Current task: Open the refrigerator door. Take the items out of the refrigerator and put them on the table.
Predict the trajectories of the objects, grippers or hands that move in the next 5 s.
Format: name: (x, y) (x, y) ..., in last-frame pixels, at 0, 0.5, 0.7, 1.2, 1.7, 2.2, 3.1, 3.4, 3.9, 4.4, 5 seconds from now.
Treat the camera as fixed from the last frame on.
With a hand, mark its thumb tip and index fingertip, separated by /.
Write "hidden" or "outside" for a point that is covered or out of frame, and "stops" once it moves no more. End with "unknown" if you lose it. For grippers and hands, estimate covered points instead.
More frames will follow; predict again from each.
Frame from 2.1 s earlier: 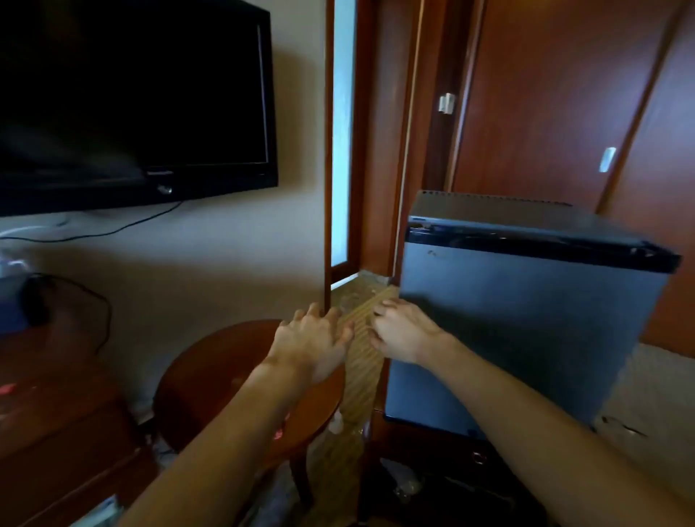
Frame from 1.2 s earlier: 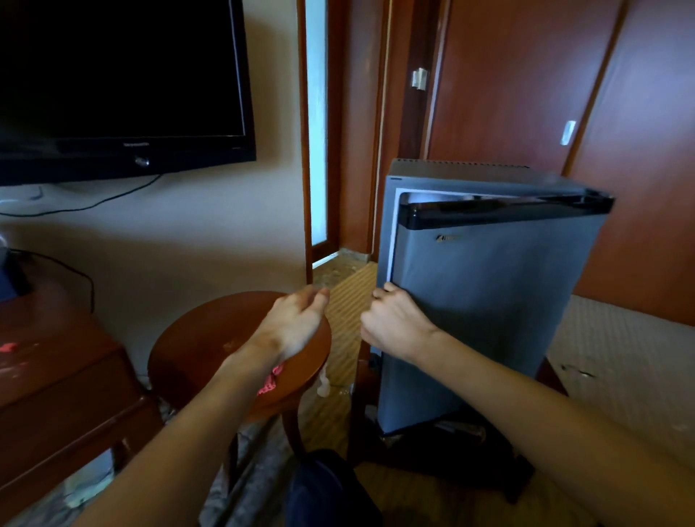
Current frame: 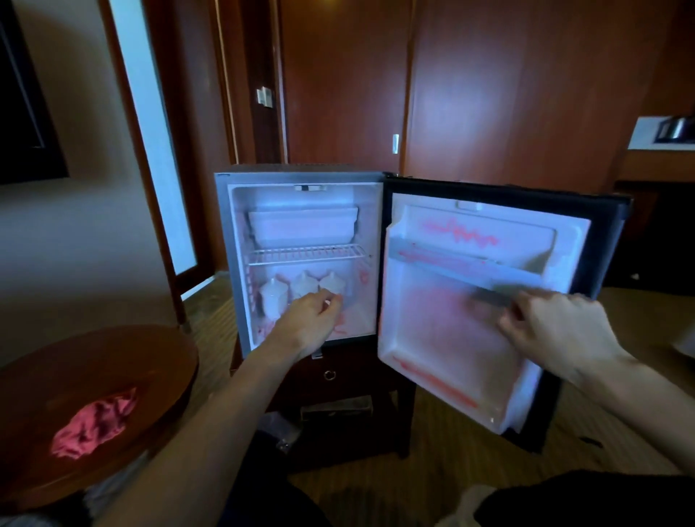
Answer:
gray refrigerator door with white lining: (483, 306) (475, 278) stops
white lidded mug: (332, 287) (332, 287) (332, 287) (330, 291) (336, 296) (341, 302) (341, 294) (340, 294) (313, 296) (201, 343) (137, 345)
clear drinking glass: hidden (294, 313) (294, 313) (294, 313) (294, 313) (294, 313) (298, 310) (298, 312) (281, 312) (145, 337) (94, 372)
left hand: (338, 295)/(341, 309) (314, 305)/(308, 301) (301, 330)/(296, 323) (288, 348)/(281, 329) (289, 352)/(282, 332) (297, 319)/(282, 304) (307, 311)/(295, 287) (308, 316)/(299, 294) (294, 316)/(281, 293) (153, 339)/(143, 318) (100, 375)/(95, 358)
right hand: (503, 316)/(529, 320) (352, 308)/(355, 303) (336, 329)/(335, 314) (322, 288)/(330, 273) (321, 298)/(330, 280) (327, 299)/(338, 282) (329, 303)/(337, 282) (328, 301)/(335, 284) (301, 309)/(302, 282) (185, 354)/(187, 324) (122, 353)/(122, 329)

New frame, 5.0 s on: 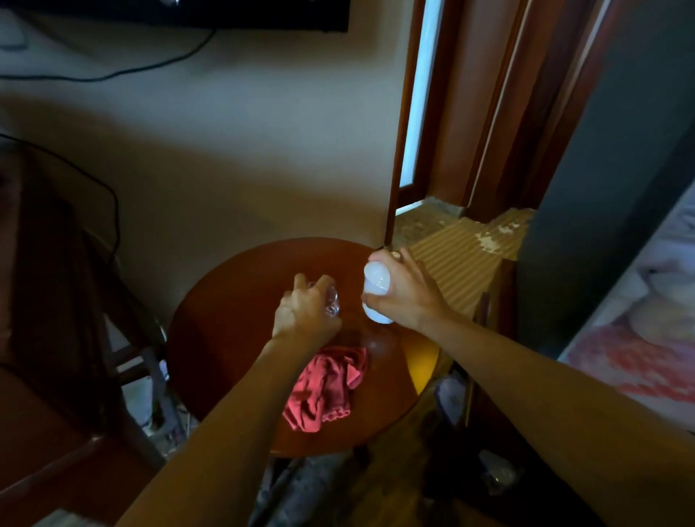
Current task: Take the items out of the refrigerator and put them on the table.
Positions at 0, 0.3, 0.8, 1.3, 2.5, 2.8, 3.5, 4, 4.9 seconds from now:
white lidded mug: (381, 291) (366, 290) (371, 284) stops
white lidded mug: (665, 315) (665, 315) (665, 315) (665, 315) outside outside (440, 321) (396, 320) (381, 328)
white lidded mug: (618, 288) (618, 288) (618, 288) (618, 288) outside outside (336, 295) (235, 323) (261, 323)
clear drinking glass: (326, 300) (328, 300) (323, 306) (317, 312) stops
left hand: (334, 314)/(333, 288) (337, 317)/(332, 285) (388, 317)/(364, 263) outside outside outside (368, 327)/(354, 242) (256, 337)/(232, 288) (271, 330)/(263, 291)
right hand: (364, 297)/(370, 262) (353, 298)/(356, 265) (429, 311)/(418, 274) outside outside outside (436, 341)/(454, 293) (383, 329)/(393, 288) (350, 314)/(355, 270)

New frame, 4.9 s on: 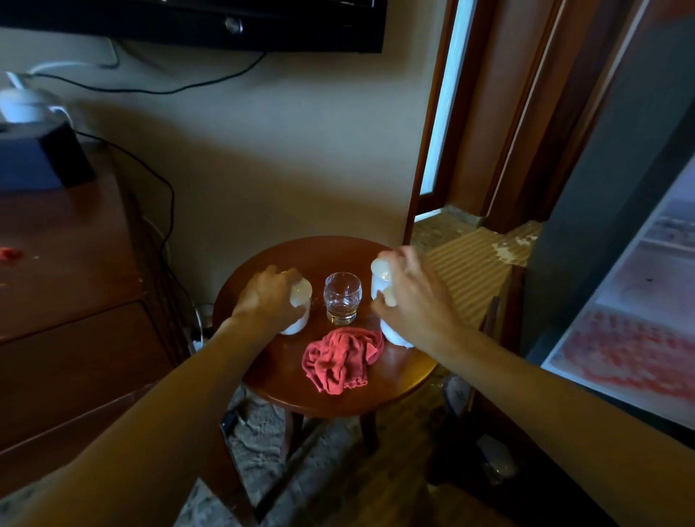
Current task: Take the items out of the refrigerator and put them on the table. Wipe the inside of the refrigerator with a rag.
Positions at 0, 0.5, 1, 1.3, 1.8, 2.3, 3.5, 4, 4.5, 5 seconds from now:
red rag: (341, 359) (439, 387) (587, 430) outside outside outside outside outside outside outside
left hand: (305, 309)/(299, 276) (306, 307)/(300, 273) (487, 339)/(474, 311) (631, 433)/(616, 395) (581, 413)/(585, 368) (589, 417)/(592, 366) outside outside outside outside

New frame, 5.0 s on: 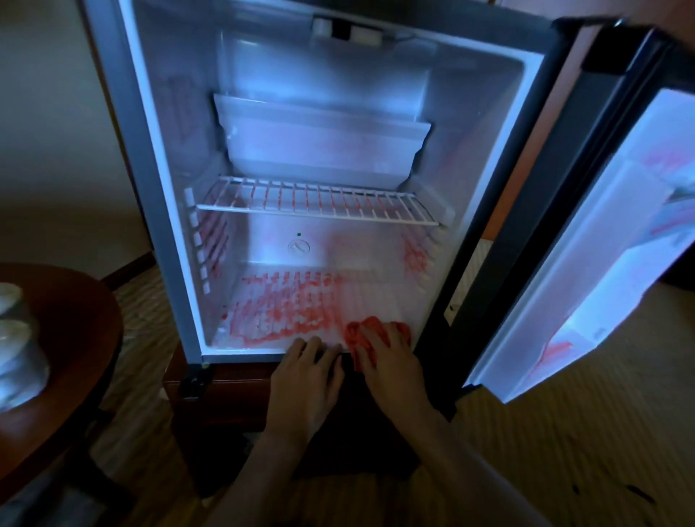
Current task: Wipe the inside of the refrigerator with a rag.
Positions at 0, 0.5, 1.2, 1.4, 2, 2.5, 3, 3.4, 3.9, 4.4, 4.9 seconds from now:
red rag: (375, 337) (357, 274) (364, 295) (358, 272) (374, 338) (356, 274) (367, 332) (352, 273) (366, 336) (347, 276) (359, 332)
left hand: (337, 361)/(334, 349) (335, 362)/(337, 345) (334, 363)/(337, 346) (335, 363)/(338, 347) (336, 363)/(336, 347) (333, 365)/(339, 346) (335, 366)/(334, 347) (333, 368)/(338, 346) (335, 368)/(337, 348) (321, 372)/(323, 347) (319, 376)/(320, 351)
right hand: (362, 347)/(358, 330) (351, 274)/(349, 274) (355, 295)/(349, 292) (350, 274)/(347, 275) (365, 347)/(367, 328) (347, 280)/(346, 273) (353, 337)/(349, 327) (341, 274)/(341, 271) (354, 343)/(349, 330) (340, 274)/(340, 274) (346, 335)/(339, 330)

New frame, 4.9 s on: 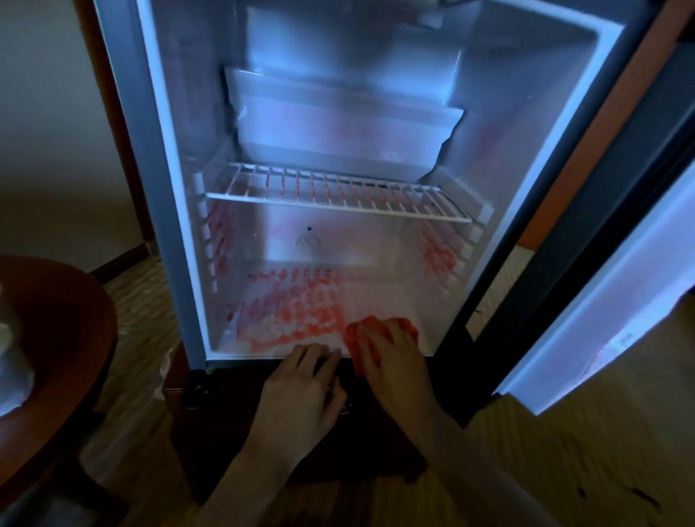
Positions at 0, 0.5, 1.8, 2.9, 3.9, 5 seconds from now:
red rag: (378, 337) (361, 273) (347, 319) (346, 336) (296, 310) (267, 289)
left hand: (336, 386)/(337, 357) (332, 382)/(338, 353) (319, 397)/(328, 361) (302, 371)/(306, 341) (247, 395)/(252, 357) (215, 322)/(168, 260)
right hand: (365, 340)/(355, 334) (353, 272)/(354, 270) (333, 327)/(328, 321) (329, 343)/(323, 334) (278, 311)/(277, 307) (245, 290)/(250, 289)

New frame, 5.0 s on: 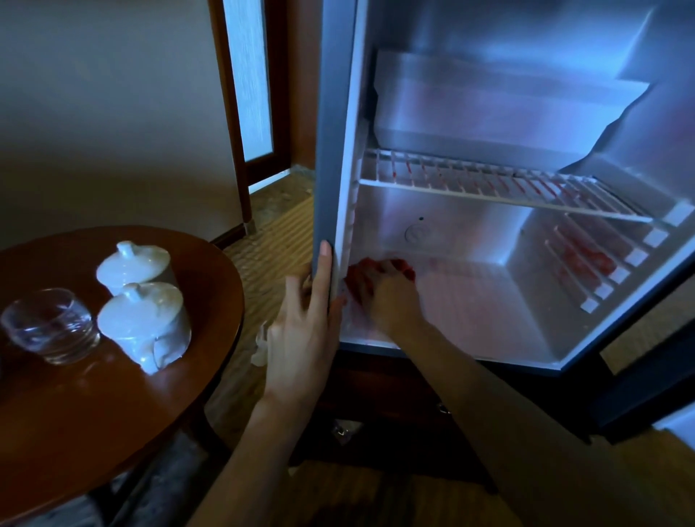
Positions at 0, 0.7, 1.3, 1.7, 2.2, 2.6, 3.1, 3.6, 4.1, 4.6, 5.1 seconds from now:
red rag: (377, 277) (376, 267) (375, 257) (374, 308) (415, 284) (367, 284) (460, 270) (438, 266) (355, 301) (427, 266) (427, 326)
right hand: (358, 276)/(359, 275) (356, 268)/(355, 271) (355, 257)/(356, 259) (352, 318)/(345, 310) (422, 301)/(413, 290) (368, 293)/(364, 273) (454, 275)/(462, 277) (433, 268)/(428, 258) (355, 303)/(350, 287) (412, 277)/(417, 270) (428, 335)/(417, 313)

